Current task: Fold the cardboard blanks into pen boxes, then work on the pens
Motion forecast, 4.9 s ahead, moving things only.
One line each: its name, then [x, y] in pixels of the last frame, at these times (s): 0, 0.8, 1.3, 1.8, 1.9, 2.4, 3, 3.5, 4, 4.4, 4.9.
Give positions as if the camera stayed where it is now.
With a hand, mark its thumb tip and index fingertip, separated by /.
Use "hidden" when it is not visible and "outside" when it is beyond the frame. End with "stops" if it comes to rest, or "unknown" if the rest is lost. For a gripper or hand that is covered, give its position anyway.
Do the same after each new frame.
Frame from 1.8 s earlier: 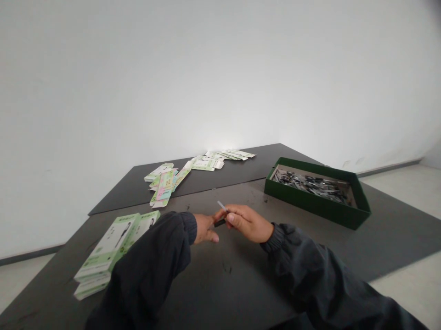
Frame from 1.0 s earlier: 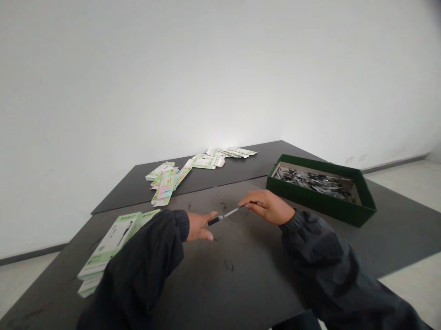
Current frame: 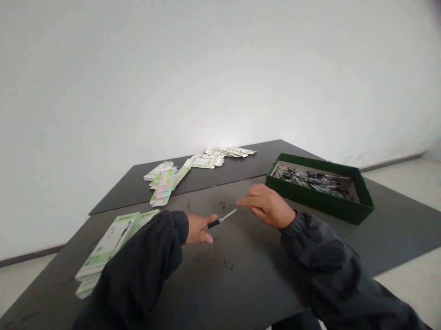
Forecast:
right hand: [249, 207]/[239, 206] [246, 211]/[240, 208] [253, 206]/[245, 202] [251, 202]/[243, 195] [251, 203]/[242, 194] [250, 202]/[247, 201] [245, 209]/[246, 211] [249, 207]/[245, 205] [247, 208]/[245, 207] [243, 209]/[242, 209] [242, 210]/[241, 211]

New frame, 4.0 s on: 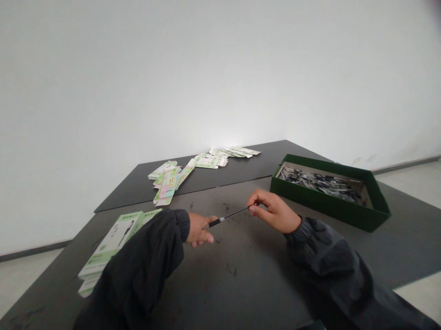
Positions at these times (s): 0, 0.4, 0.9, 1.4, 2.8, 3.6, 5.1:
thin ink refill: [239, 211] [237, 213] [236, 214] [233, 217] [226, 221] hidden hidden
right hand: [252, 210]/[250, 208] [248, 211]/[247, 211] [247, 212]/[245, 213] [243, 216]/[241, 218] [235, 225]/[232, 214] [339, 174]/[341, 178] [335, 186]/[337, 184]

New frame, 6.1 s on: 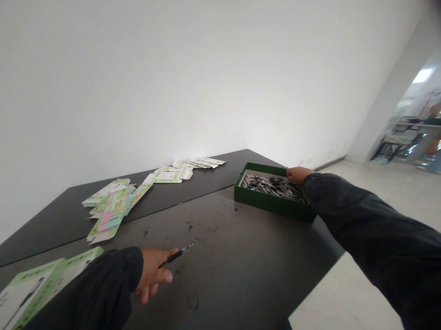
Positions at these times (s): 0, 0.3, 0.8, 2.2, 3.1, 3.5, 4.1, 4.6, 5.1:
left hand: [164, 274]/[174, 249] [166, 276]/[174, 251] [166, 278]/[174, 252] [162, 278]/[176, 255] [164, 279]/[175, 255] [164, 277]/[177, 257] [165, 279]/[177, 258] [166, 281]/[176, 256] [171, 280]/[176, 257]
right hand: [290, 179]/[289, 179] [293, 186]/[296, 186] [281, 186]/[286, 186] [275, 182]/[272, 180] [274, 178]/[270, 177] [274, 182]/[273, 179] [269, 191]/[270, 188] [267, 187]/[269, 185] [269, 185]/[268, 183]

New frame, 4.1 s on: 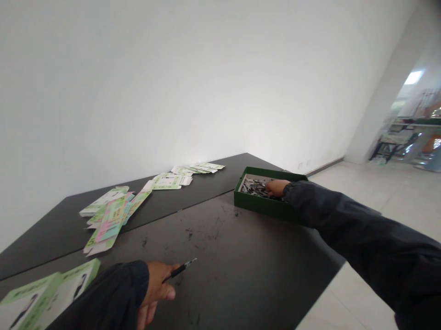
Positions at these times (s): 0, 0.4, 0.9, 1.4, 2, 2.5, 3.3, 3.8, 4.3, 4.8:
right hand: [269, 195]/[269, 192] [266, 191]/[268, 189] [268, 189]/[267, 187] [264, 195]/[263, 193] [266, 193]/[268, 191] [257, 192]/[251, 189] [261, 194]/[262, 191] [264, 184]/[265, 184] [251, 186]/[252, 186] [249, 186]/[251, 188]

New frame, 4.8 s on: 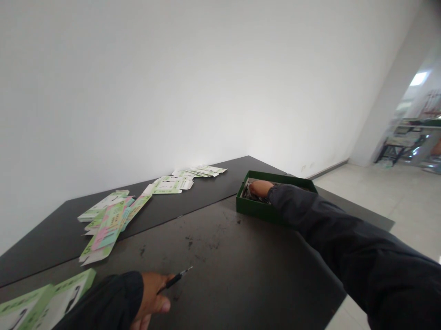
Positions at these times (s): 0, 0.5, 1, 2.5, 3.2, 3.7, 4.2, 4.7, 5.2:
small silver pen tip cone: hidden hidden hidden hidden [237, 185] [192, 265] [193, 268] [191, 271] [190, 273]
right hand: [253, 191]/[255, 193] [253, 189]/[249, 188] [252, 191]/[250, 190] [253, 193]/[253, 191] [241, 183]/[237, 180] [195, 258]/[196, 255] [198, 264]/[198, 261] [195, 270]/[194, 269] [192, 275]/[193, 275]

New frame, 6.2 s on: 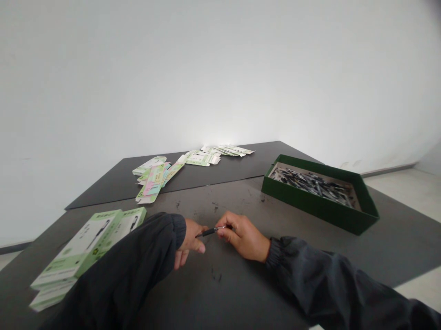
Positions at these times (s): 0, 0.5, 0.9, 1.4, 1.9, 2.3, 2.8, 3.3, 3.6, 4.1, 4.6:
left hand: [202, 251]/[209, 233] [204, 250]/[209, 235] [203, 251]/[206, 231] [203, 251]/[207, 230] [204, 251]/[208, 233] [204, 252]/[209, 232] [204, 253]/[209, 237] [204, 257]/[212, 242] stops
right hand: [221, 232]/[220, 232] [222, 232]/[223, 238] [223, 228]/[224, 239] [222, 229]/[222, 233] [223, 231]/[222, 233] [222, 232]/[226, 239] [222, 237]/[219, 235] [222, 241]/[224, 241] [222, 238]/[226, 241] [222, 241]/[223, 239] [222, 239]/[229, 244]

